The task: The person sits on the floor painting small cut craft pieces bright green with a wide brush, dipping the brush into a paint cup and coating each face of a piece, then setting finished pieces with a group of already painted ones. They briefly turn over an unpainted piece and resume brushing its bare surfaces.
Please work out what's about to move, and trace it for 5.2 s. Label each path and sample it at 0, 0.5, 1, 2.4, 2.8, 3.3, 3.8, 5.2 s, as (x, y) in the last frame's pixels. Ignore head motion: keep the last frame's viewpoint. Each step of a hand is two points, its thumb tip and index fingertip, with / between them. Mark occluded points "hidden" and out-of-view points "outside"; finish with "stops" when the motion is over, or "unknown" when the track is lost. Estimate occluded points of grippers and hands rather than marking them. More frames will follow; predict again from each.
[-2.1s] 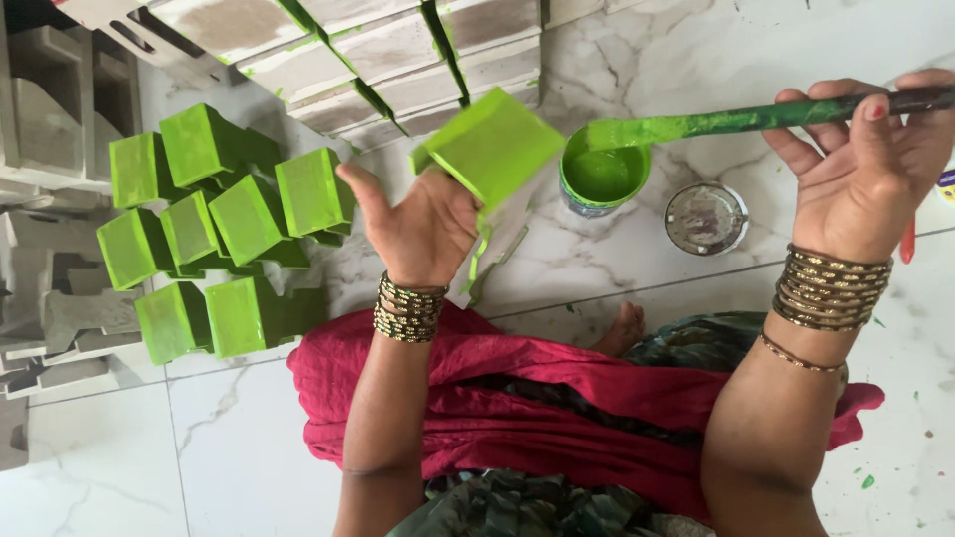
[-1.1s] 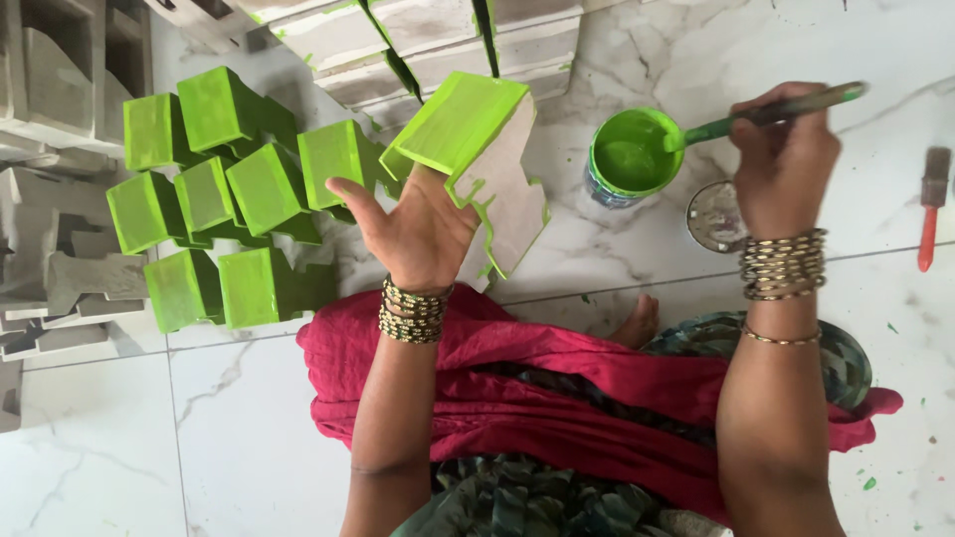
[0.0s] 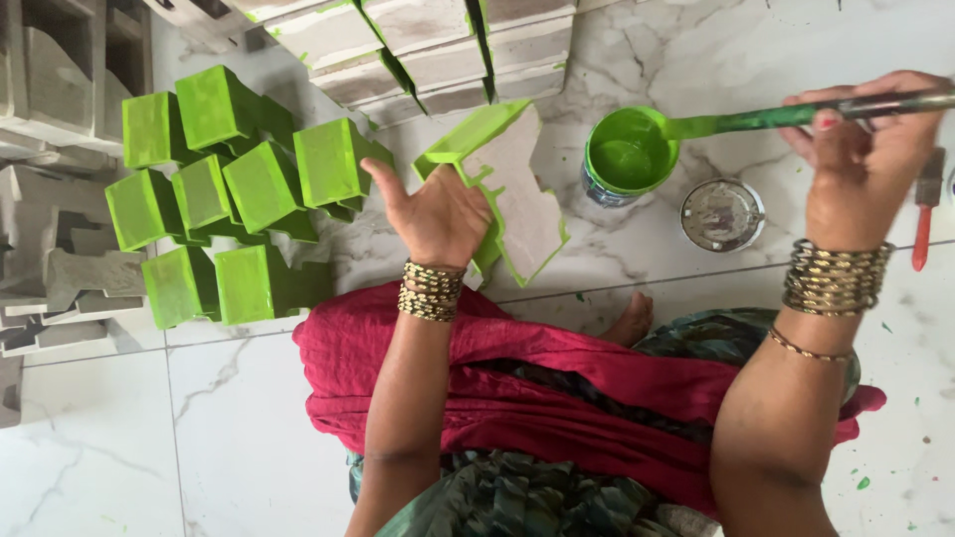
long-handled paintbrush coated in green: (806, 113) (811, 119) (753, 130) (768, 127) (769, 122) (795, 116) (810, 123) (807, 138)
box-shaped craft piece with notched sides: (495, 176) (511, 175) (523, 174) (490, 129) (518, 68) (551, 50) (528, 82) (542, 83)
left hand: (361, 166)/(474, 146) (377, 161)/(492, 139) (397, 169)/(505, 145) (457, 198)/(464, 105) (524, 146)/(506, 39) (542, 111)/(540, 18) (524, 198)/(528, 112) (483, 146)/(513, 52)
right hand: (823, 119)/(869, 107) (826, 111)/(892, 93) (828, 106)/(807, 124) (866, 120)/(864, 122) (845, 109)/(832, 113) (885, 114)/(879, 115) (932, 137)/(945, 122) (906, 135)/outside

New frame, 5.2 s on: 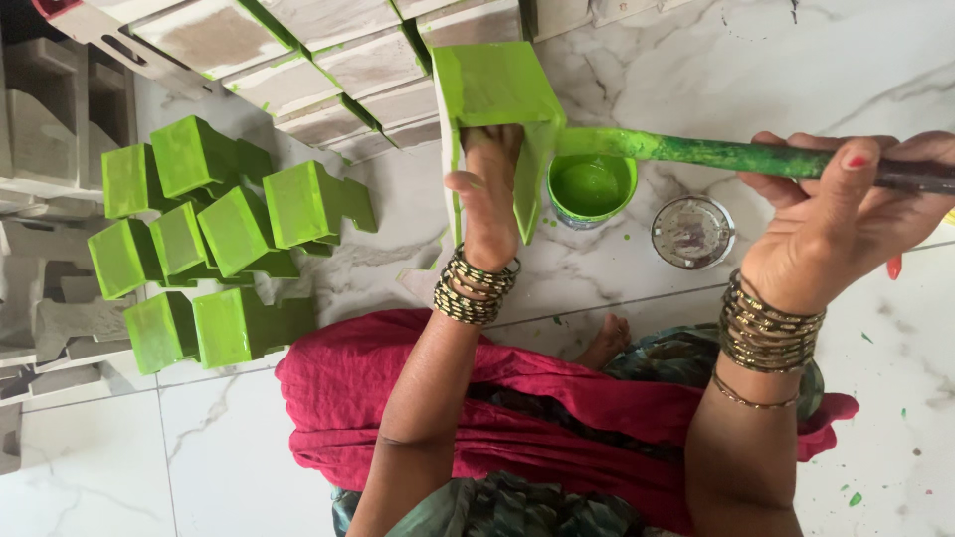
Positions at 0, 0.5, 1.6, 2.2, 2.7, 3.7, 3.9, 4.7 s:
long-handled paintbrush coated in green: (761, 158) (749, 130) (724, 165) (698, 174) (732, 159) (726, 143) (773, 122) (706, 169)
box-shaped craft piece with notched sides: (500, 116) (510, 176) (517, 188) (510, 179) (497, 178) (503, 180) (490, 174) (490, 173)
left hand: (442, 184)/(474, 86) (349, 192)/(479, 148) (352, 199)/(484, 157) (349, 195)/(476, 155) (338, 198)/(465, 149) (335, 197)/(467, 148) (323, 200)/(450, 144) (329, 205)/(447, 143)
right hand: (852, 154)/(905, 139) (827, 136)/(868, 118) (778, 170)/(836, 157) (747, 166)/(804, 146) (819, 152)/(835, 139) (777, 133)/(826, 135) (889, 129)/(870, 117) (787, 155)/(831, 140)

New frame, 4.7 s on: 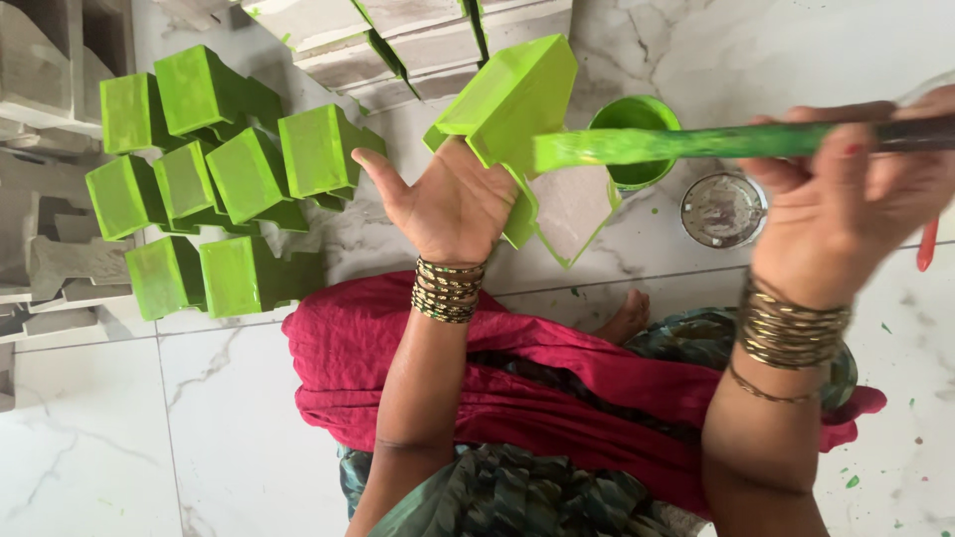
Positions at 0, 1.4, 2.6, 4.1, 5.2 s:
long-handled paintbrush coated in green: (754, 142) (764, 164) (821, 121) (784, 128) (809, 133)
box-shaped craft piece with notched sides: (522, 131) (467, 102) (478, 120) (491, 93) (465, 80)
left hand: (350, 154)/(478, 96) (306, 151)/(429, 53) (327, 168)/(434, 90) (342, 152)/(446, 68) (308, 145)/(414, 55)
right hand: (847, 131)/(894, 118) (762, 151)/(813, 148) (797, 128)/(838, 103) (784, 120)/(833, 109) (817, 123)/(873, 113)

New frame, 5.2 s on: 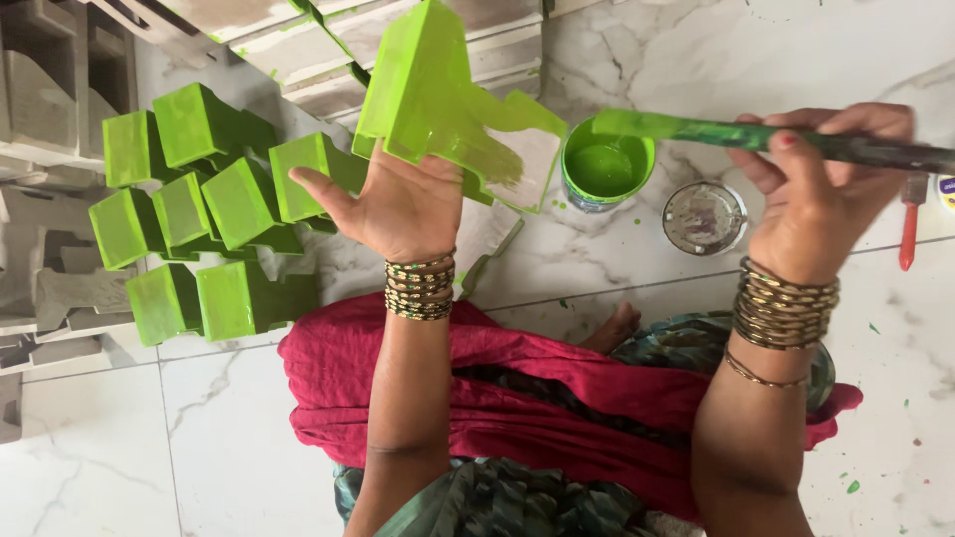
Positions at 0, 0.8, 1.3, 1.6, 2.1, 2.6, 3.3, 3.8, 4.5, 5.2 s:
long-handled paintbrush coated in green: (776, 140) (726, 136) (747, 139) (711, 147) (705, 153) (704, 158) (716, 183) (730, 175) (703, 179) (747, 149)
box-shaped craft piece with notched sides: (445, 104) (462, 106) (448, 101) (460, 104) (452, 96) (445, 94) (443, 91) (436, 91) (449, 100) (486, 146)
left hand: (295, 172)/(395, 83) (321, 168)/(417, 84) (307, 164)/(397, 76) (322, 167)/(414, 79) (315, 159)/(402, 71) (310, 157)/(395, 66) (308, 157)/(388, 61) (295, 161)/(378, 65) (316, 167)/(403, 79) (317, 170)/(441, 98)
right hand: (782, 130)/(835, 119) (756, 138)/(810, 120) (750, 128)/(801, 117) (696, 141)/(742, 123) (697, 151)/(750, 131) (698, 160)/(751, 142) (668, 170)/(715, 157) (695, 156)/(741, 147) (687, 176)/(736, 163) (783, 153)/(828, 144)

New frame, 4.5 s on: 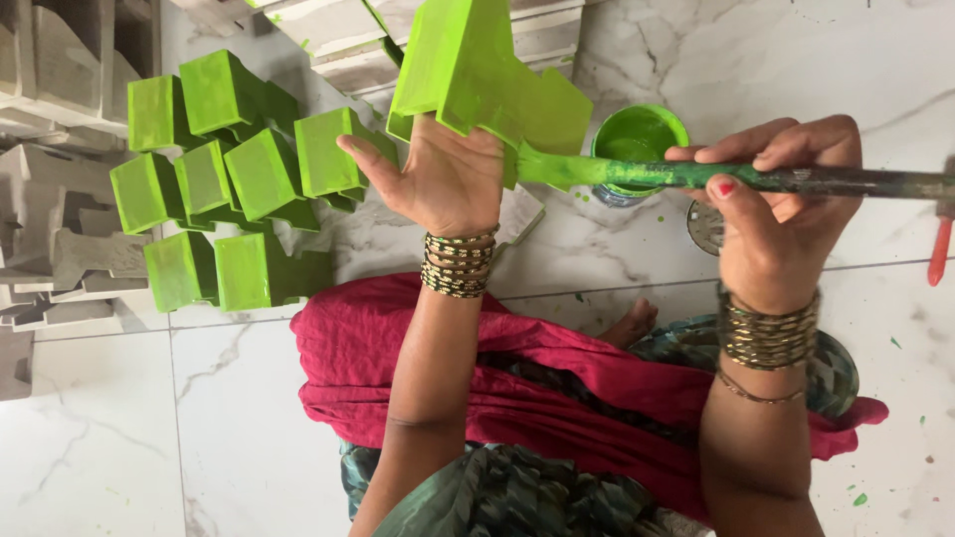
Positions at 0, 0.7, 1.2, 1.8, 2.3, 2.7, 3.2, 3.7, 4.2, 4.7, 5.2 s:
long-handled paintbrush coated in green: (739, 178) (784, 150) (766, 161) (739, 190) (741, 168) (755, 181) (761, 162) (758, 189) (727, 230) (723, 256) (772, 164)
box-shaped craft piece with notched sides: (480, 82) (515, 131) (524, 143) (544, 153) (530, 146) (514, 140) (534, 137) (506, 138) (477, 114) (465, 105) (499, 110)
left hand: (341, 143)/(435, 57) (343, 145)/(472, 79) (363, 160)/(488, 106) (387, 178)/(519, 129) (386, 176)/(503, 110) (395, 197)/(497, 158) (368, 175)/(504, 105) (352, 168)/(480, 107) (347, 195)/(467, 106) (313, 194)/(422, 95) (319, 124)/(466, 86)
right hand: (722, 174)/(775, 163) (822, 157)/(871, 150) (810, 163)/(880, 127) (779, 194)/(858, 141) (789, 171)/(864, 132) (828, 189)/(892, 147) (830, 166)/(897, 143) (807, 189)/(869, 170) (724, 224)/(806, 220) (739, 242)/(796, 232) (844, 176)/(859, 175)

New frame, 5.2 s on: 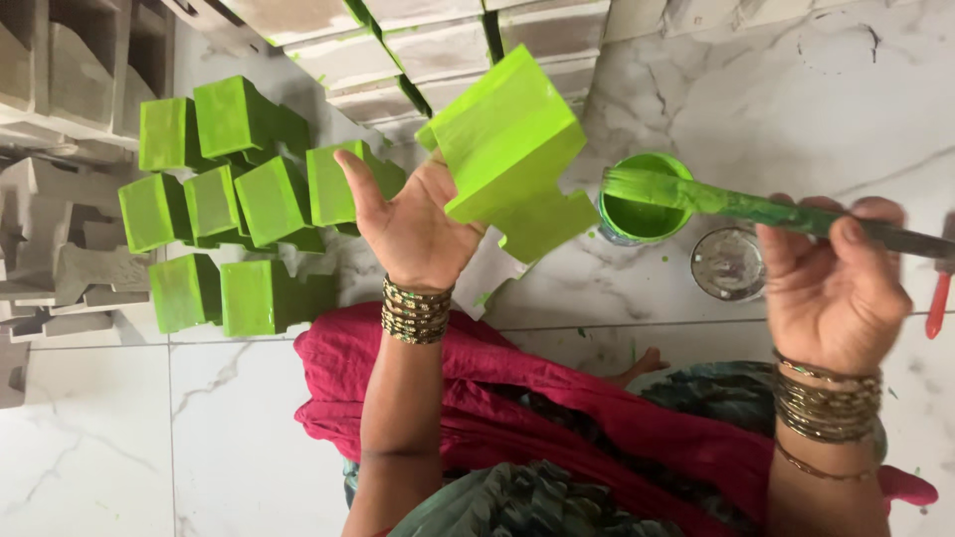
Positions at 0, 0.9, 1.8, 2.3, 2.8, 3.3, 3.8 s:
long-handled paintbrush coated in green: (776, 213) (736, 294) (752, 318) (740, 262) (738, 306) (734, 316) (719, 329)
box-shaped craft piece with notched sides: (510, 152) (472, 178) (480, 192) (483, 202) (504, 195) (509, 189) (492, 173)
left hand: (332, 160)/(478, 126) (294, 174)/(433, 170) (316, 179)/(444, 180) (318, 183)/(450, 192) (332, 177)/(427, 226) (336, 189)/(476, 159) (329, 195)/(465, 154)
right hand: (847, 231)/(861, 231) (771, 297)/(797, 295) (814, 334)/(847, 323) (781, 270)/(828, 278) (800, 341)/(852, 333) (792, 353)/(865, 346) (718, 330)/(771, 333)

